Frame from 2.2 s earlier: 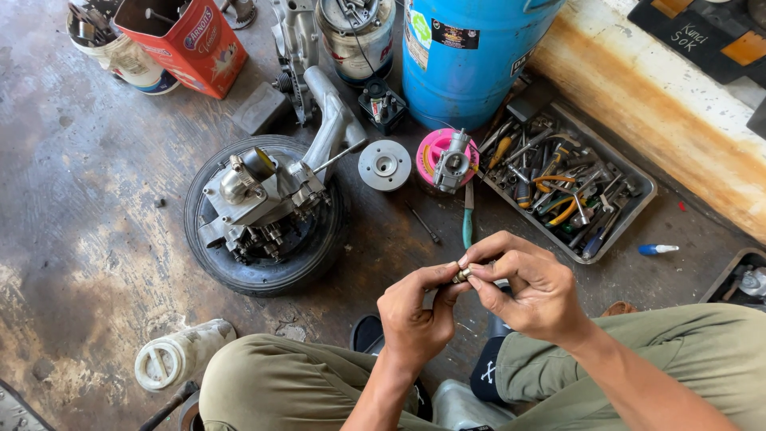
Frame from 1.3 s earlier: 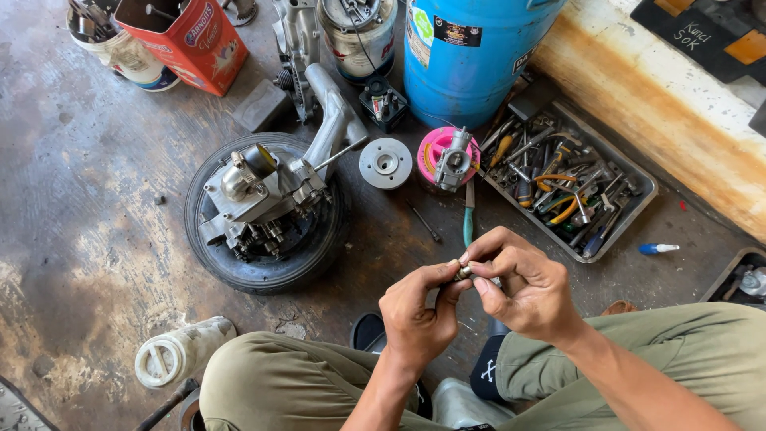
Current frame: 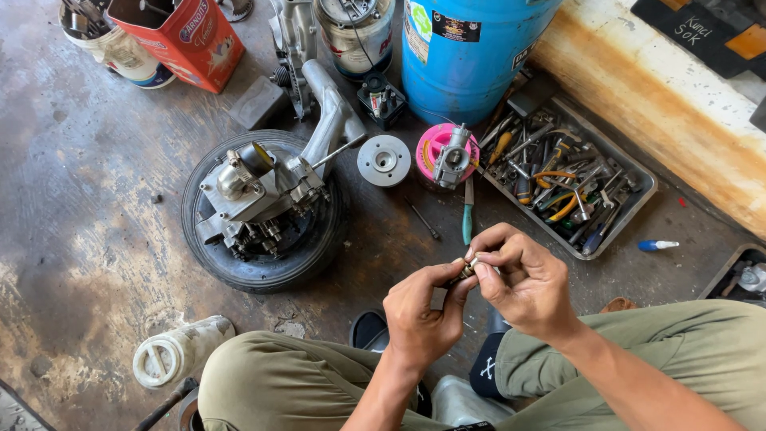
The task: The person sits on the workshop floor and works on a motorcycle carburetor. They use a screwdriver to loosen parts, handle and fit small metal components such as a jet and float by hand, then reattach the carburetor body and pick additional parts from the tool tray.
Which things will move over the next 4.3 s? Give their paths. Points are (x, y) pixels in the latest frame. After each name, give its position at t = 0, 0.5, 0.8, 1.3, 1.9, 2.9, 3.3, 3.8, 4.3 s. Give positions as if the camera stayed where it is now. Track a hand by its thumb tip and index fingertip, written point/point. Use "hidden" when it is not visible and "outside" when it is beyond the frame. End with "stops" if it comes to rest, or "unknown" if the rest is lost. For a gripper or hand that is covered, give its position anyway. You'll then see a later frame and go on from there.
right hand: (479, 277)/(485, 267) (484, 273)/(491, 266) (488, 272)/(495, 264) (498, 267)/(506, 255) (500, 267)/(509, 249) (499, 270)/(507, 247) (498, 268)/(506, 248) (496, 264)/(498, 247) (490, 267)/(492, 257)

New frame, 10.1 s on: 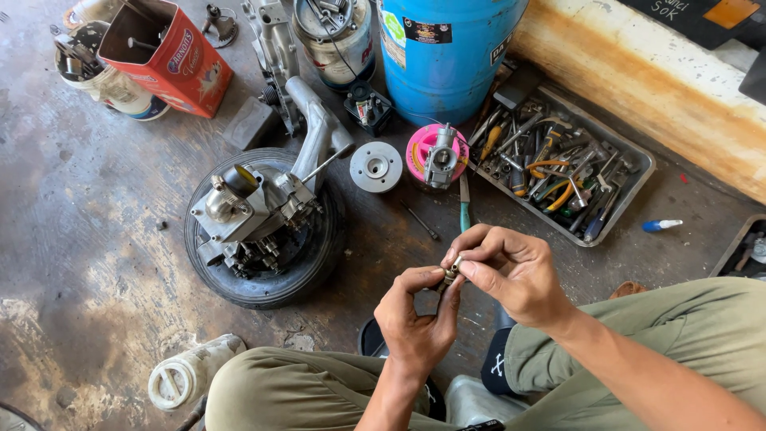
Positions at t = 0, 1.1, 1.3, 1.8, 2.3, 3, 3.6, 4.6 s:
right hand: (467, 273)/(472, 270) (473, 262)/(484, 254) (474, 262)/(483, 254) (466, 272)/(473, 265) (464, 273)/(470, 268) (465, 275)/(471, 268) (465, 276)/(471, 269) (470, 269)/(476, 257)

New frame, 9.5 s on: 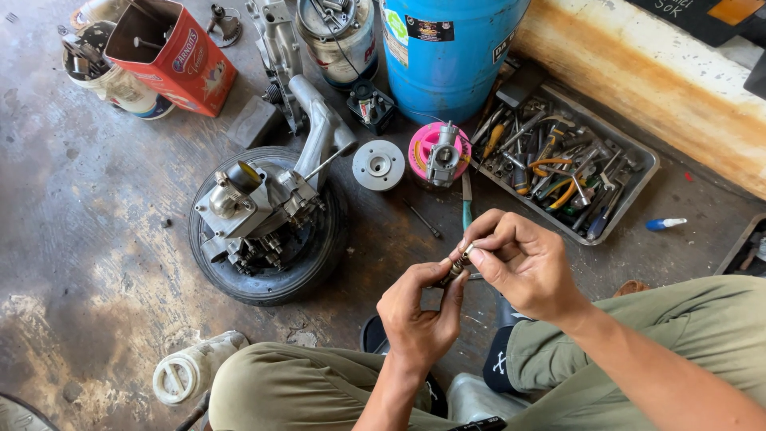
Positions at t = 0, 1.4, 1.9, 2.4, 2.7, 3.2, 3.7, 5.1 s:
left hand: (459, 278)/(445, 269) (456, 275)/(444, 263) (458, 274)/(443, 262) (458, 272)/(444, 257) (459, 274)/(444, 255) (460, 274)/(447, 255) (460, 273)/(447, 253) (457, 270)/(438, 247)
right hand: (476, 263)/(491, 258) (468, 269)/(475, 265) (473, 266)/(484, 252) (471, 260)/(465, 243) (471, 260)/(470, 242) stops

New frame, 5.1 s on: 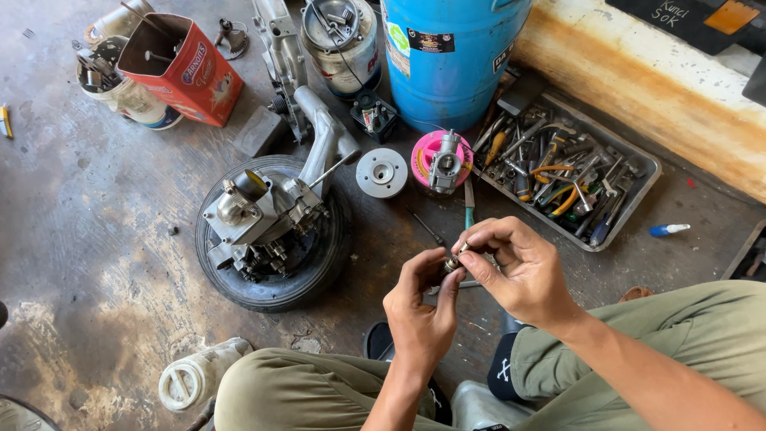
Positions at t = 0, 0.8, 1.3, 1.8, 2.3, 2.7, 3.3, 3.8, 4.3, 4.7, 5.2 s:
small brass plunger with spring: (454, 260) (451, 261) (449, 261) (449, 257) (446, 259) (448, 261) (446, 247) (452, 238) (561, 172) (571, 171) (578, 169)
silver carburetor body: (445, 164) (445, 164) (445, 164) (445, 164) (445, 164) (445, 164) (445, 164) (445, 164) (445, 164) (435, 174) (423, 175)
left hand: (458, 275)/(439, 252) (454, 272)/(442, 257) (454, 270)/(444, 256) (454, 271)/(440, 253) (452, 271)/(444, 253) (454, 272)/(447, 256) (449, 272)/(433, 250) (436, 274)/(428, 245) (452, 200)/(421, 187) (463, 201)/(416, 169) (443, 187)/(414, 177)
right hand: (469, 264)/(476, 247) (465, 266)/(471, 250) (463, 266)/(469, 249) (462, 266)/(466, 250) (459, 267)/(464, 249) (458, 271)/(462, 255) (453, 267)/(452, 233) (456, 262)/(454, 219) (559, 189)/(585, 145) (565, 188)/(592, 143) (570, 187)/(603, 143)

